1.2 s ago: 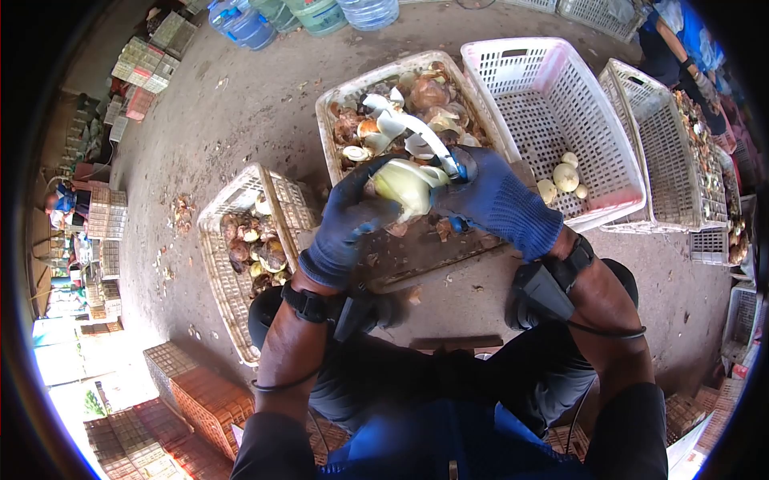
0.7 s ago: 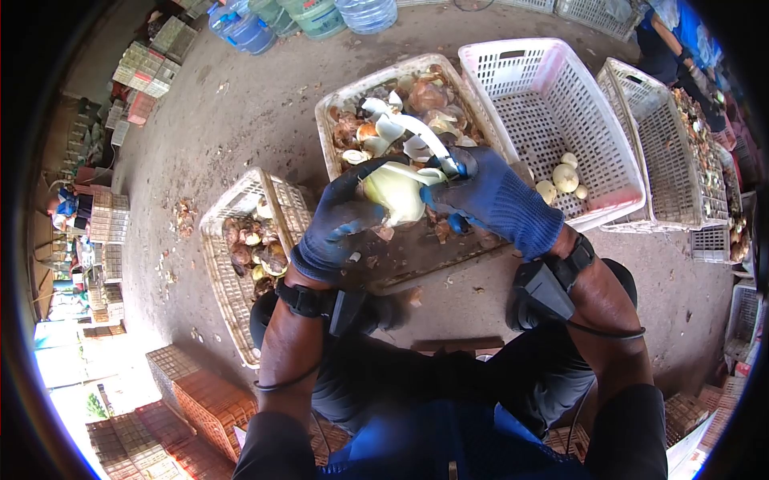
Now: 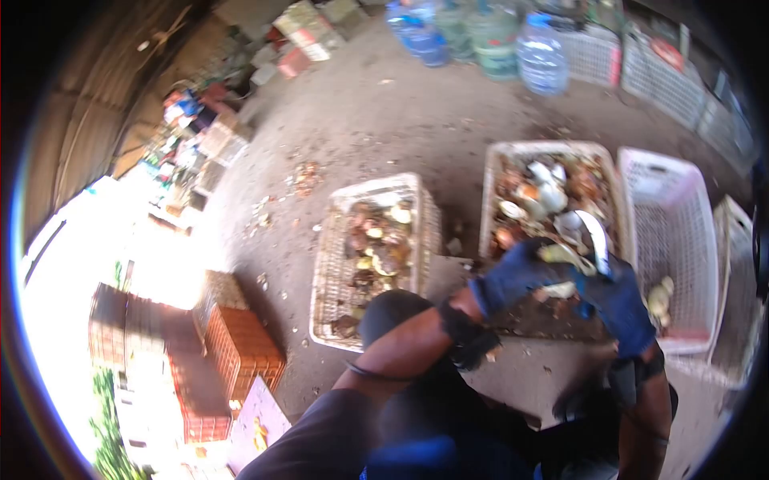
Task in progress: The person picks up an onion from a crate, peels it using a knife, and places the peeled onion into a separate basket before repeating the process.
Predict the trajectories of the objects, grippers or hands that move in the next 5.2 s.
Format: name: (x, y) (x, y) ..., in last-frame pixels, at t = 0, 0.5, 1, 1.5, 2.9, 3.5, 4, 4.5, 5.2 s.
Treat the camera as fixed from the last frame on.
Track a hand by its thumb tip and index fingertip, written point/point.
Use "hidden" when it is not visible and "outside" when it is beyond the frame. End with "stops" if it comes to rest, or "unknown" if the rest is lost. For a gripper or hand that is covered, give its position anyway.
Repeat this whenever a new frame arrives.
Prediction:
pale onion: (558, 269) (560, 272) (567, 276) (555, 278) (546, 254) (537, 230) (540, 237) (541, 240) (545, 247)
curved knife with blue handle: (601, 258) (601, 251) (605, 250) (588, 244) (598, 224) (587, 226) (571, 238) (580, 233) (598, 222)
left hand: (571, 277)/(576, 249) (571, 276)/(577, 254) (570, 282)/(581, 258) (567, 289)/(569, 270) (560, 251)/(567, 238) (534, 219)/(544, 215) (545, 227)/(548, 221) (546, 226)/(551, 225) (557, 254)/(552, 228)
right hand: (580, 281)/(577, 268) (584, 283)/(579, 271) (584, 273)/(585, 263) (582, 269)/(579, 254) (578, 239)/(576, 235) (559, 246)/(570, 237) (549, 262)/(560, 245) (563, 253)/(566, 242) (577, 237)/(580, 234)

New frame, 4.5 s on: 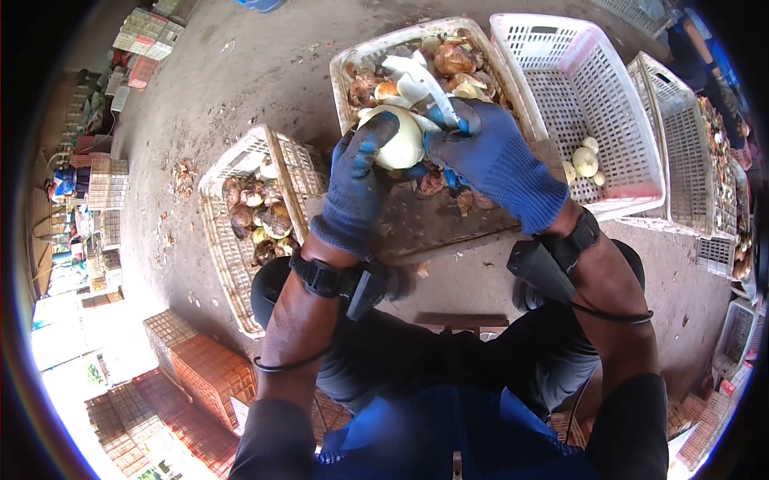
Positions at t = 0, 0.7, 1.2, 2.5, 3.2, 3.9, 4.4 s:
pale onion: (393, 138) (403, 144) (408, 153) (415, 159) (422, 140) (403, 142) (396, 137)
curved knife with blue handle: (446, 110) (467, 89) (447, 126) (453, 112) (466, 99) (467, 94) (475, 84)
left hand: (388, 119)/(404, 115) (419, 148)/(407, 118) (433, 179)/(424, 132) (433, 172)/(424, 125) (423, 146)/(410, 120) (408, 129)/(414, 123) (401, 129)/(405, 114)
right hand: (428, 144)/(430, 128) (443, 117)/(450, 112) (436, 163)/(444, 154) (440, 146)/(445, 133) (450, 128)/(455, 113) (445, 129)/(442, 117) (455, 115)/(461, 111)

